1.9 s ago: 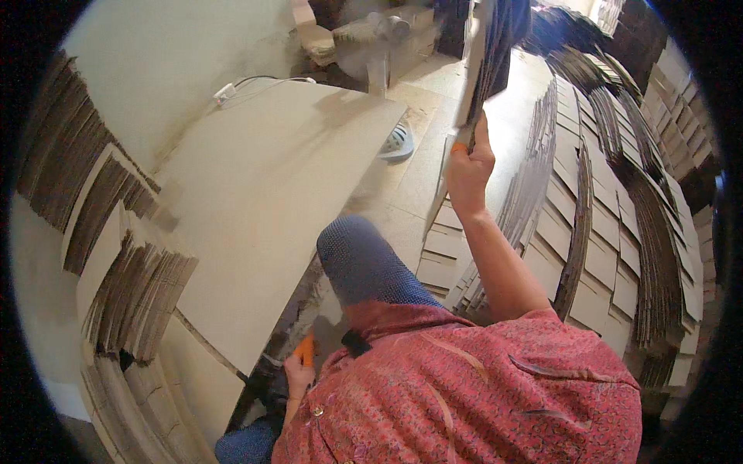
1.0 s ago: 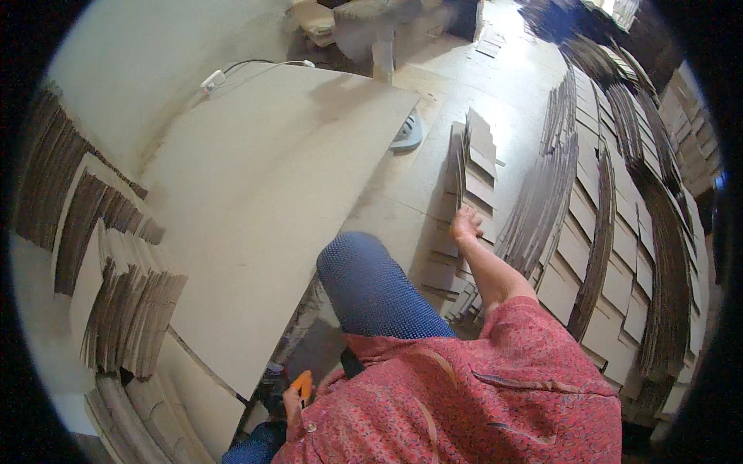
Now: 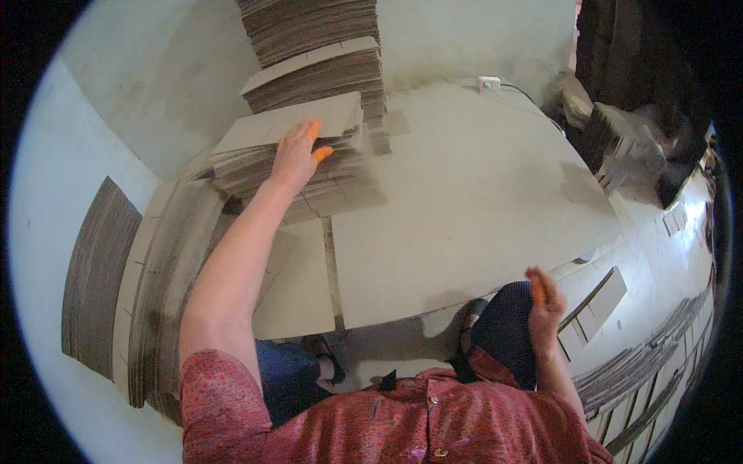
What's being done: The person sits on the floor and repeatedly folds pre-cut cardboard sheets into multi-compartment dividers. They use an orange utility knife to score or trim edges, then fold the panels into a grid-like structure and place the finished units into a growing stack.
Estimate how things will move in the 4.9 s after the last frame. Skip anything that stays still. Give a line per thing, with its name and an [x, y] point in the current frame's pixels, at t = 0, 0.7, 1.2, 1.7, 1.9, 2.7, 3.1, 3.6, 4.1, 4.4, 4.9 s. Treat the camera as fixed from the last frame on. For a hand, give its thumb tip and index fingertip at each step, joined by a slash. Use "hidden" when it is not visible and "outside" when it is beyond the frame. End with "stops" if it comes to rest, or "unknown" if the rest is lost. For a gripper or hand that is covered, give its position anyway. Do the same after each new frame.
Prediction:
cardboard grid divider: [290, 121] [291, 122] [407, 260] [377, 241] [350, 232] [378, 258] [385, 278] [380, 274] [381, 301] [393, 303] [375, 309]
long slotted cardboard strip: hidden hidden [245, 306] [242, 308] [269, 335] [354, 355] [366, 351] [378, 362] [357, 372] [367, 373] [375, 367]
long slotted cardboard strip: hidden hidden hidden hidden hidden [256, 310] [256, 310] [247, 311] [293, 358] [314, 364] [318, 367]
left hand: [326, 145]/[315, 120] [320, 143]/[335, 126] [277, 294]/[265, 280] [261, 269]/[254, 272] [313, 271]/[307, 265] [391, 309]/[384, 308] [348, 289]/[334, 264] [266, 281]/[259, 283] [344, 283]/[336, 285] [358, 292]/[352, 295] [302, 283]/[288, 270]
right hand: [532, 281]/[533, 271] [472, 301]/[468, 286] [467, 312]/[463, 310] [460, 307]/[458, 302] [439, 299]/[436, 294] [456, 303]/[455, 303] [452, 307]/[465, 271] [428, 286]/[418, 268] [429, 294]/[410, 267] [445, 289]/[423, 262] [441, 289]/[418, 254]

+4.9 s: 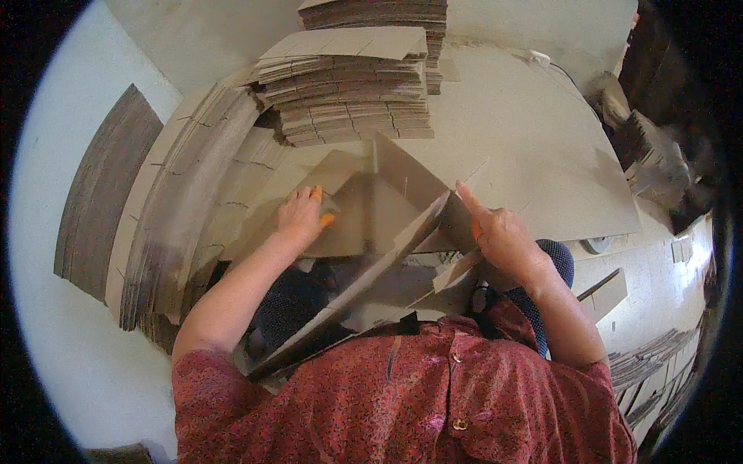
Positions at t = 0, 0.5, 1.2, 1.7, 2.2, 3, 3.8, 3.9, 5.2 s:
cardboard grid divider: [412, 238] [415, 237] [452, 208] [490, 181] [464, 207] [445, 200] [445, 200] [449, 203] [503, 193]
long slotted cardboard strip: [411, 296] [421, 289] [434, 273] [473, 241] hidden hidden hidden hidden hidden
long slotted cardboard strip: [360, 284] [372, 283] [431, 234] [485, 199] hidden hidden hidden hidden hidden
long slotted cardboard strip: [290, 215] [275, 208] [422, 207] [480, 171] hidden hidden hidden hidden hidden
short slotted cardboard strip: [345, 43] [345, 43] [356, 36] [433, 44] [563, 108] [541, 124] [535, 131] [538, 132] [527, 170]
left hand: [330, 207]/[316, 191] [329, 170]/[322, 167] [396, 78]/[385, 51] [440, 93]/[459, 73] [431, 205]/[427, 194] [367, 188]/[369, 178] [366, 180]/[367, 171] [366, 180]/[366, 172] [472, 179]/[458, 166]
right hand: [481, 227]/[465, 187] [494, 243]/[475, 203] [534, 181]/[520, 158] [530, 134]/[531, 127] [606, 196]/[605, 182] [584, 199]/[582, 190] [581, 196]/[578, 186] [588, 199]/[584, 187] [550, 243]/[553, 227]

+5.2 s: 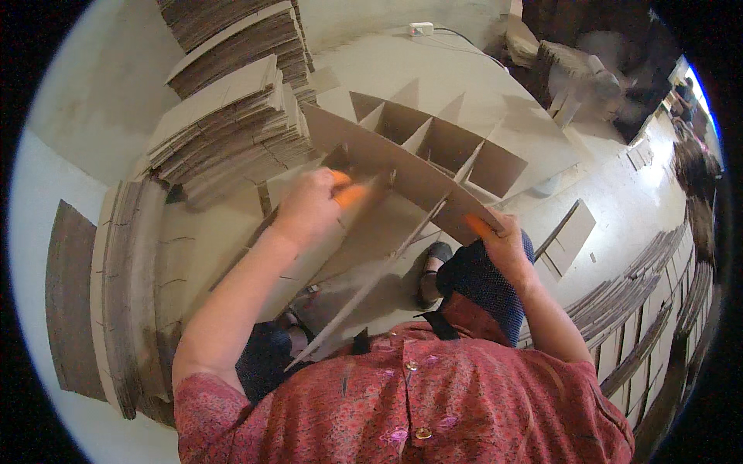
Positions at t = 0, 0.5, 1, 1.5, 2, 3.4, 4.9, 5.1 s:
cardboard grid divider: [401, 191] [383, 205] [363, 178] [354, 173] [336, 219] [349, 167] [341, 187] [328, 192]
short slotted cardboard strip: [401, 168] [393, 186] [387, 148] [384, 144] hidden [392, 124] hidden hidden
short slotted cardboard strip: [215, 99] [215, 99] [203, 100] [206, 95] [339, 114] [357, 160] hidden hidden
short slotted cardboard strip: hidden hidden hidden hidden [172, 119] [198, 111] [300, 214] [278, 230]
left hand: [357, 193]/[342, 184] [313, 182]/[301, 184] [244, 102]/[226, 88] [216, 98]/[221, 91] [312, 161]/[298, 125] [227, 108]/[223, 99] [275, 295]/[273, 283] [275, 295]/[274, 284]
right hand: [469, 223]/[468, 206] [475, 228]/[454, 202] [467, 179]/[449, 153] [451, 150]/[455, 117] [458, 156]/[453, 137] [440, 189]/[429, 162] [411, 244]/[409, 229] [405, 248]/[414, 198]

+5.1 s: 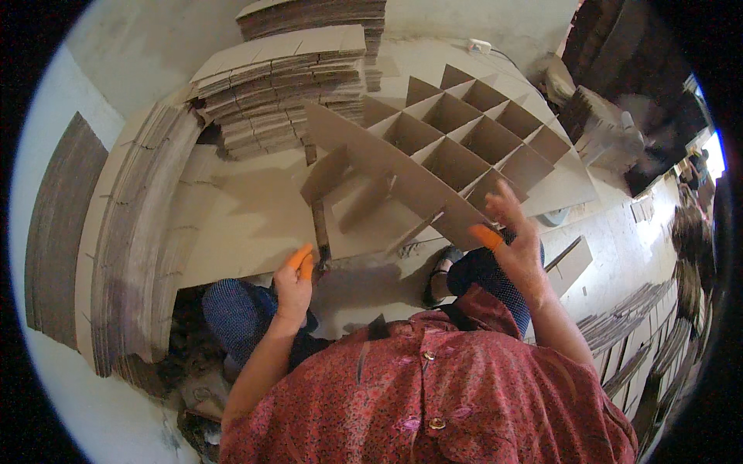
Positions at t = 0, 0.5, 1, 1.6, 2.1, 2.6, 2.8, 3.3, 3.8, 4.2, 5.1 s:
cardboard grid divider: [439, 157] [439, 162] [453, 156] [594, 162] [634, 271] [575, 282] [567, 279] [569, 266] stops
partly assembled cardboard divider: [279, 49] [279, 49] [279, 49] [279, 49] [279, 49] [279, 49] [279, 49] [279, 49] [296, 42] [296, 29] [414, 182]
left hand: [310, 259]/[311, 247] [311, 257]/[312, 245] [323, 201]/[332, 191] [418, 271]/[425, 259] [389, 278]/[394, 270] [363, 290]/[368, 281] [373, 296]/[376, 288] [338, 102]/[325, 72] [325, 46]/[325, 43] [332, 41]/[337, 34] [134, 173]/[122, 182]
right hand: [476, 228]/[494, 185] [469, 235]/[454, 199] [476, 192]/[494, 171] [560, 238]/[581, 210] [597, 289]/[608, 282] [556, 292]/[562, 291] [548, 292]/[555, 291] [545, 241]/[550, 235] [499, 236]/[498, 226] [487, 226]/[479, 216] [473, 223]/[466, 220]

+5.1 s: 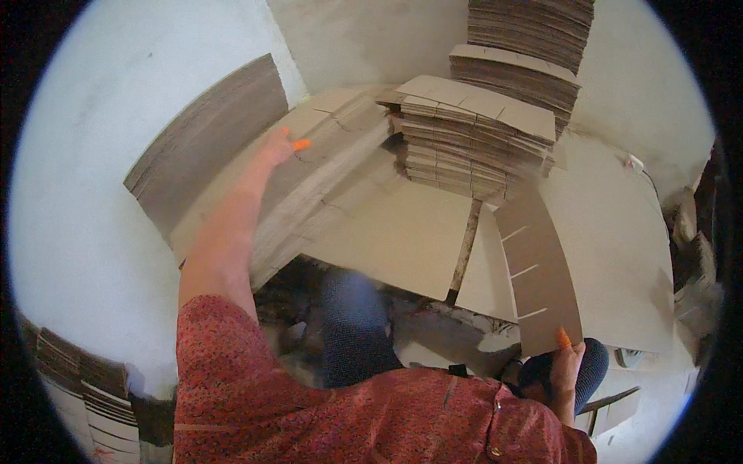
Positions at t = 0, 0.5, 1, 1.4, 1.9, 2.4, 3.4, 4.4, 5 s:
partly assembled cardboard divider: [537, 273] [544, 263] [526, 218] [540, 242] [520, 279] [512, 277] [480, 300] [498, 309] [508, 308]
long slotted cardboard strip: [261, 162] [307, 239] [368, 271] [460, 329] [481, 332] [470, 347] [438, 363] [476, 350] [469, 357]
long slotted cardboard strip: hidden hidden hidden [429, 241] [429, 241] [352, 267] [428, 331] [474, 332] [484, 325]
long slotted cardboard strip: hidden hidden hidden hidden hidden [286, 142] [267, 156] [362, 267] [436, 291]
left hand: [308, 140]/[291, 140] [378, 225]/[371, 220] [434, 249]/[444, 232] [493, 304]/[500, 294] [459, 262]/[457, 236] [400, 221]/[399, 219] [311, 132]/[297, 126] [443, 218]/[433, 218] [497, 250]/[489, 249]
right hand: [564, 330]/[560, 325] [562, 336]/[557, 332] [560, 316]/[557, 310] [569, 313]/[567, 308] [555, 321]/[563, 306] [544, 299]/[542, 287] [534, 302]/[534, 263] [554, 311]/[557, 273] [559, 305]/[555, 275]

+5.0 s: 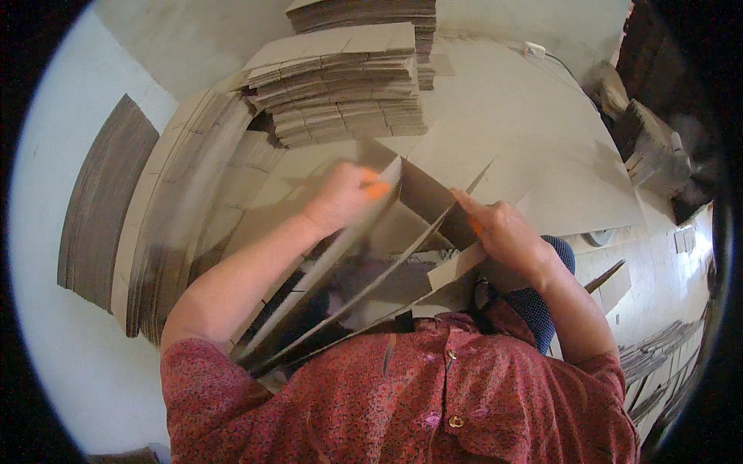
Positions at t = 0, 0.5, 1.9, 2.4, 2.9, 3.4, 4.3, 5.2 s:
partly assembled cardboard divider: [412, 244] [450, 201] [457, 202] [444, 206] [475, 201] [494, 195] [477, 173] [455, 208]
long slotted cardboard strip: [401, 307] [436, 256] hidden hidden hidden hidden hidden hidden
long slotted cardboard strip: [377, 278] [427, 234] hidden hidden hidden hidden hidden hidden
long slotted cardboard strip: [331, 255] [403, 214] hidden hidden hidden hidden hidden hidden
short slotted cardboard strip: [331, 44] [331, 48] [545, 107] [513, 149] [508, 155] [506, 173] [506, 158] hidden
short slotted cardboard strip: hidden hidden [351, 41] [351, 41] [351, 41] [351, 41] [351, 41] [501, 114]
left hand: [382, 185]/[375, 187] [376, 69]/[359, 34] [404, 193]/[410, 181] [367, 187]/[376, 175] [404, 178]/[406, 158] [466, 193]/[456, 187] [423, 113]/[410, 104] [439, 141]/[432, 104]
right hand: [479, 216]/[461, 186] [524, 151]/[507, 126] [611, 199]/[612, 184] [581, 219]/[578, 208] [564, 224]/[560, 221] [554, 244]/[552, 240] [554, 221]/[554, 219] [570, 191]/[562, 178]

